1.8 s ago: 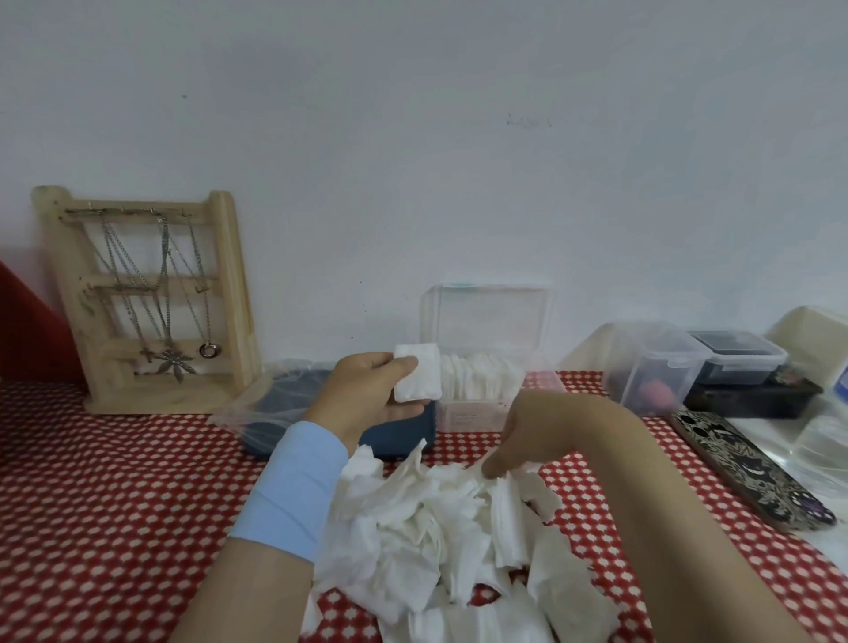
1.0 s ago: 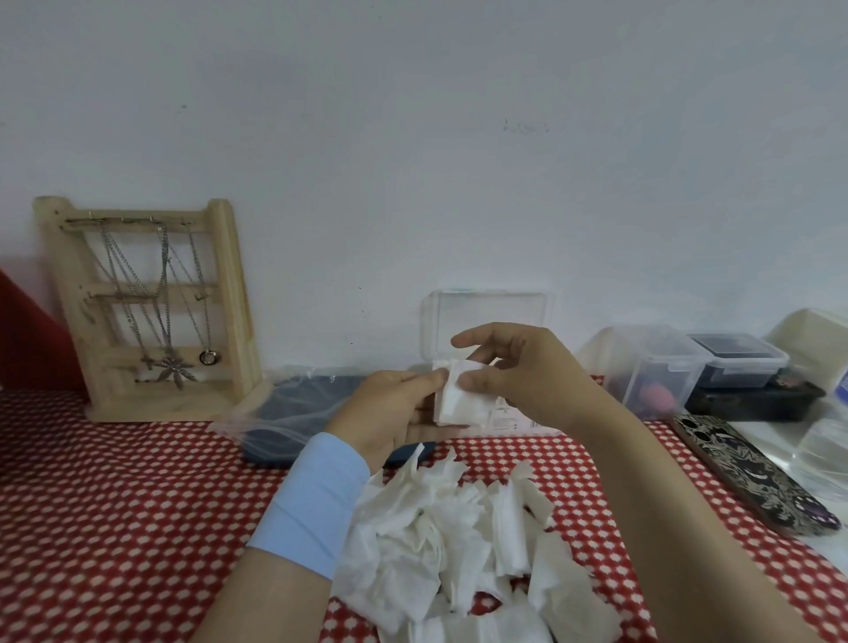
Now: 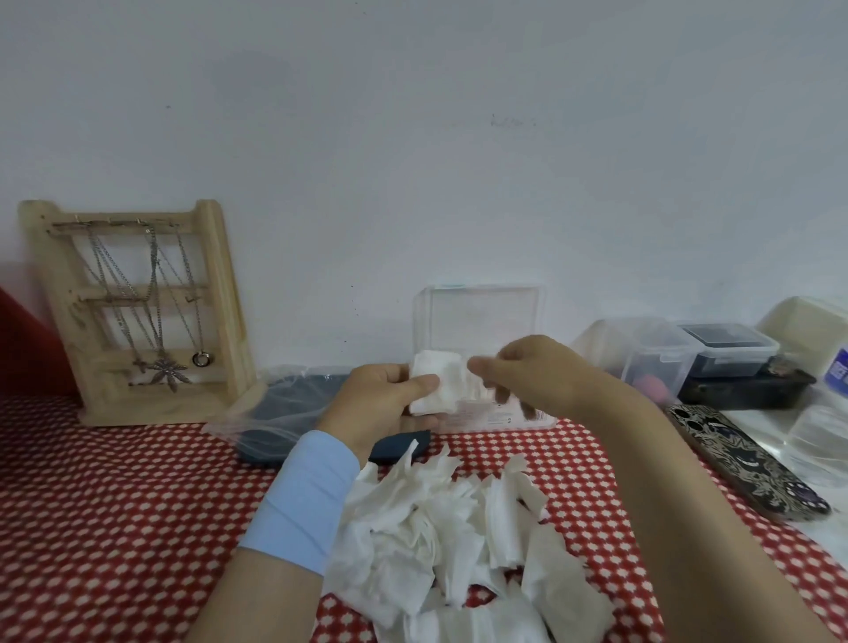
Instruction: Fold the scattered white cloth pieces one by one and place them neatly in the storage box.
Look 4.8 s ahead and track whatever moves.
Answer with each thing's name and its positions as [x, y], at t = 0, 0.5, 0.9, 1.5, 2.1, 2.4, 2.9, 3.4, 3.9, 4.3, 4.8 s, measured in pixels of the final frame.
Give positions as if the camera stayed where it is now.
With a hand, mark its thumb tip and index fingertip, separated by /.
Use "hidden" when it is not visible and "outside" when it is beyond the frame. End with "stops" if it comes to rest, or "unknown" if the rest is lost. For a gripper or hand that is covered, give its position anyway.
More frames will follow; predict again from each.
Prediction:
small stack of white cloth squares: [437, 382] [426, 380] [408, 374] [409, 378] [429, 384] [441, 376] [408, 376] [405, 373] [436, 384] [461, 377] [529, 318]
white cloth square: [519, 480] [511, 455] [457, 459] [457, 459] [457, 459] [457, 459] [457, 459] [457, 406] [445, 374] [464, 376] hidden
white cloth square: hidden hidden hidden [472, 408] [438, 370] [443, 372] hidden hidden hidden hidden hidden
left hand: [438, 380]/[439, 382] [429, 379]/[424, 379] [407, 371]/[404, 370] [404, 370]/[405, 374] [424, 355]/[437, 365] [442, 357]/[444, 368] [392, 374]/[402, 373] [399, 376]/[399, 369] [428, 362]/[439, 371] [459, 390]/[464, 373] [505, 326]/[494, 304]
right hand: [467, 362]/[486, 389] [491, 423]/[483, 429] [477, 410]/[451, 416] [472, 389]/[464, 384] [447, 360]/[451, 366] [450, 359]/[454, 357] [459, 410]/[447, 417] [466, 407]/[475, 409] [450, 370]/[456, 375] [460, 375]/[466, 327] [534, 313]/[536, 319]

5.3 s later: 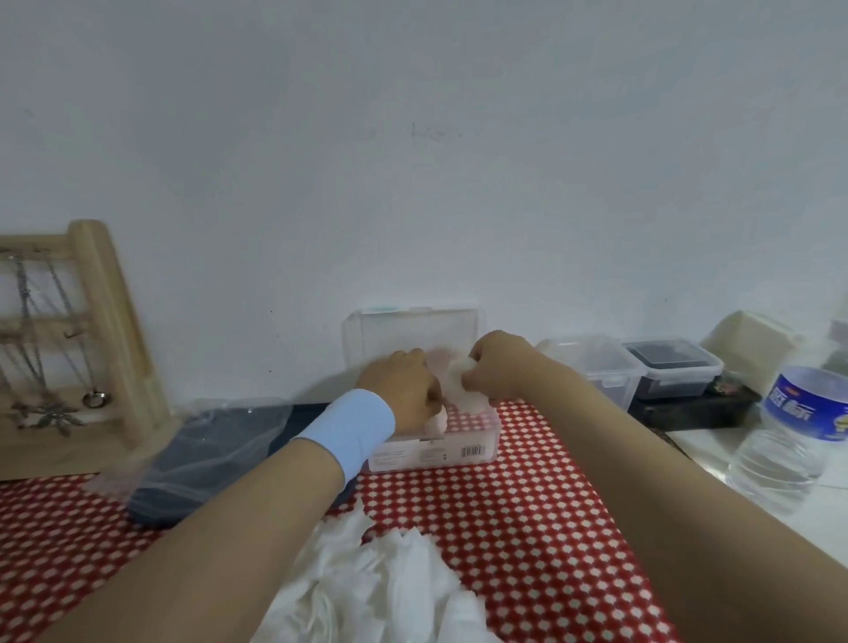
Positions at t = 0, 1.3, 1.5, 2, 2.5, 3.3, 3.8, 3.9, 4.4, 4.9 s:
small stack of white cloth squares: [462, 382] [424, 404] hidden hidden hidden hidden hidden hidden hidden hidden
small stack of white cloth squares: hidden hidden hidden hidden hidden [288, 514] [324, 452] [333, 450] [350, 437] [329, 425]
left hand: [444, 396]/[439, 405] [398, 412]/[397, 373] [344, 426]/[349, 410] [281, 555]/[285, 534] [221, 614]/[220, 539] [269, 510]/[240, 548] [320, 459]/[319, 417] [331, 453]/[336, 420] [340, 432]/[348, 429] [320, 420]/[324, 418]
right hand: [473, 376]/[476, 380] [453, 402]/[451, 385] [419, 397]/[397, 383] [343, 525]/[306, 537] [277, 575]/[249, 511] [310, 488]/[327, 507] [330, 440]/[317, 435] [339, 439]/[331, 427] [389, 431]/[385, 417] [387, 448]/[375, 455]

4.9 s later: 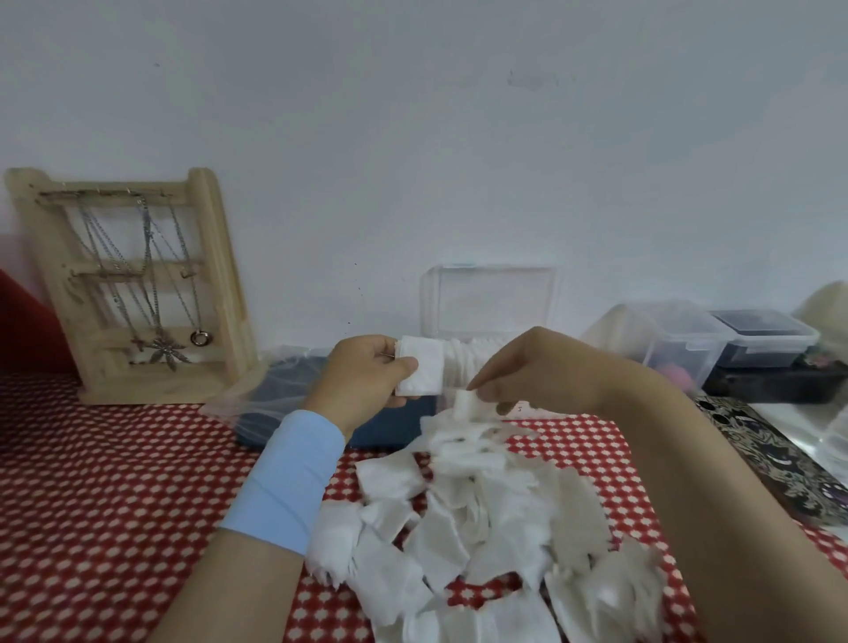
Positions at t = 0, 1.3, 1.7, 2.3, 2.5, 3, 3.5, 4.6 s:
small stack of white cloth squares: [420, 366] [456, 365] [453, 367] [403, 363] [409, 358] [422, 362] [442, 373] [439, 367]
white cloth square: [473, 408] [461, 361] [454, 367] hidden hidden hidden hidden hidden
white cloth square: hidden hidden hidden [470, 388] [471, 384] [466, 366] [492, 362] [454, 365]
left hand: [411, 361]/[416, 358] [440, 347]/[456, 356] [448, 345]/[453, 356] [396, 351]/[402, 355] [402, 348]/[406, 349] [418, 364]/[426, 365] [435, 363]/[438, 365] [441, 390]/[455, 360]
right hand: [480, 387]/[467, 394] [455, 356]/[464, 346] [447, 357]/[455, 326] [471, 357]/[468, 366] [470, 360]/[463, 367] [469, 351]/[463, 361] [490, 333]/[489, 331] [431, 356]/[435, 348]

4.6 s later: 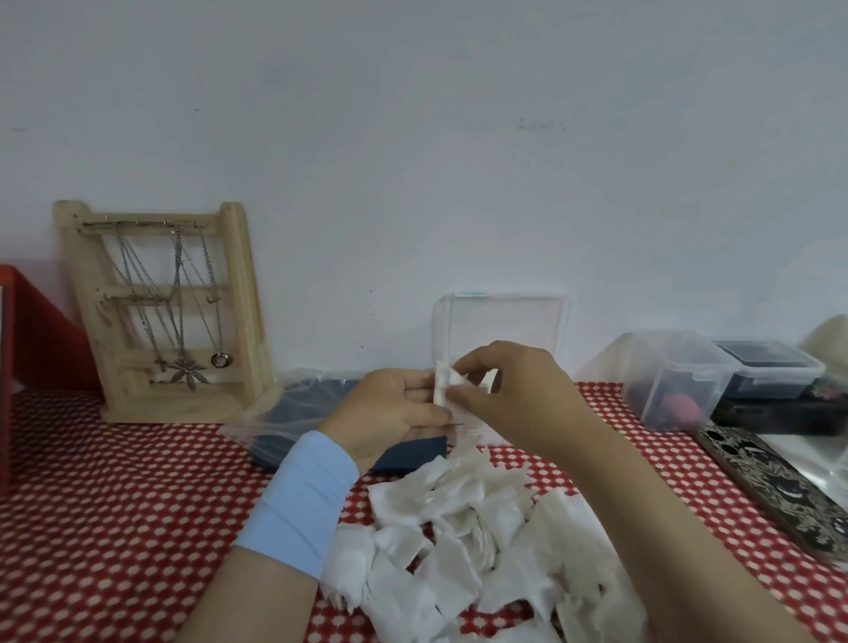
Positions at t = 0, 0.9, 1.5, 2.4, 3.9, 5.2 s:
small stack of white cloth squares: [452, 394] [441, 388] [460, 385] [450, 389] [433, 384] [438, 375]
white cloth square: [466, 392] [480, 346] [465, 382] [460, 389] hidden hidden
left hand: [453, 416]/[467, 387] [429, 395]/[442, 380] [442, 388]/[460, 383] [448, 392]/[447, 380] [455, 391]/[449, 374] [425, 363]/[433, 371]
right hand: [445, 383]/[448, 375] [487, 336]/[476, 348] [474, 366]/[464, 361] [468, 365]/[475, 369] [467, 383]/[468, 381] [474, 381]/[483, 377]

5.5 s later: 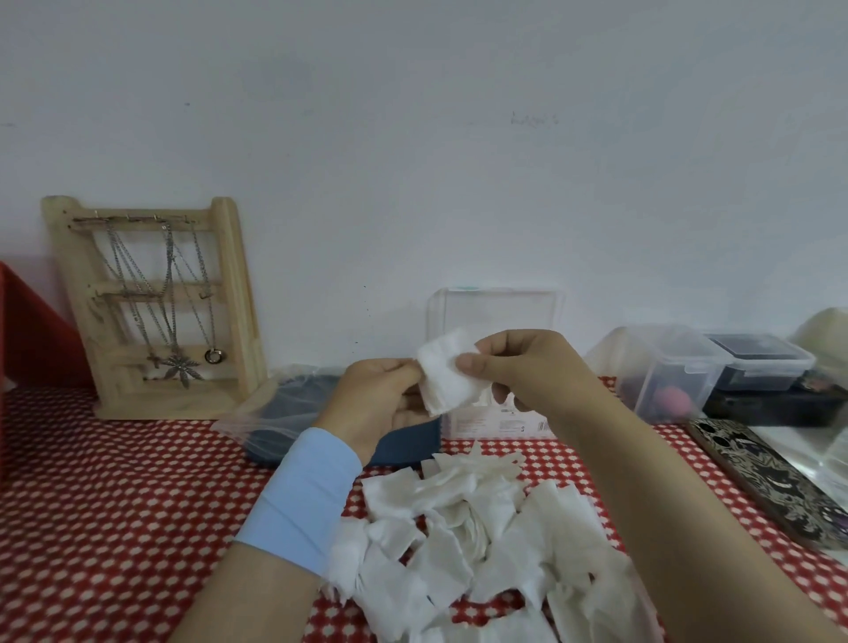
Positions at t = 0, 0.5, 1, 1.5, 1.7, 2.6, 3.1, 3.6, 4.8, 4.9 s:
small stack of white cloth squares: [441, 382] [464, 364] [536, 321] [565, 326] [546, 353] [528, 382] hidden hidden hidden hidden
small stack of white cloth squares: hidden hidden hidden hidden hidden hidden hidden [464, 440] [430, 393] [429, 395]
left hand: [428, 367]/[437, 370] [470, 369]/[459, 356] [524, 333]/[508, 294] [547, 363]/[526, 378] [530, 377]/[529, 375] [512, 385]/[505, 353] [495, 387]/[495, 356] [472, 440]/[451, 418] [427, 389]/[426, 395] [425, 390]/[425, 394]
right hand: [460, 361]/[472, 368] [468, 360]/[473, 349] [541, 322]/[535, 322] [579, 331]/[579, 331] [563, 354]/[565, 361] [553, 368]/[547, 379] [537, 368]/[512, 360] [479, 427]/[463, 431] [483, 481]/[466, 470] [491, 504]/[455, 484]

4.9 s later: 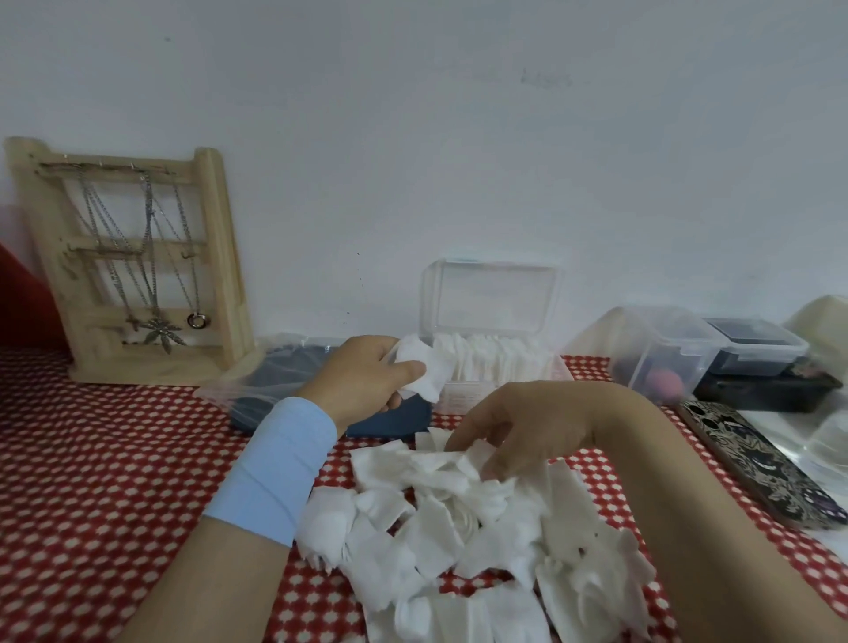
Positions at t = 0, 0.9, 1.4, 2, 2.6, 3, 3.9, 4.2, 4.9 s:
small stack of white cloth squares: [423, 367] [432, 365] [441, 369] [445, 359] [449, 361] [388, 347] [437, 356] [446, 351] [426, 352]
white cloth square: [478, 459] [452, 375] [452, 367] [448, 356] [449, 361] hidden hidden hidden hidden
white cloth square: hidden hidden hidden hidden hidden hidden [444, 340] [451, 342] [429, 351]
left hand: [418, 361]/[418, 367] [434, 349]/[443, 360] [431, 342]/[443, 356] [433, 342]/[451, 346] [453, 366]/[451, 360] [378, 342]/[382, 346] [433, 336]/[445, 340] [429, 331]/[447, 337] [420, 369]/[423, 346]
right hand: [482, 477]/[446, 457] [438, 365]/[456, 370] [438, 361]/[467, 332] [439, 343]/[468, 359] [445, 349]/[445, 344] [431, 415]/[415, 410] [449, 332]/[458, 349] [454, 334]/[467, 348] [458, 338]/[463, 312]

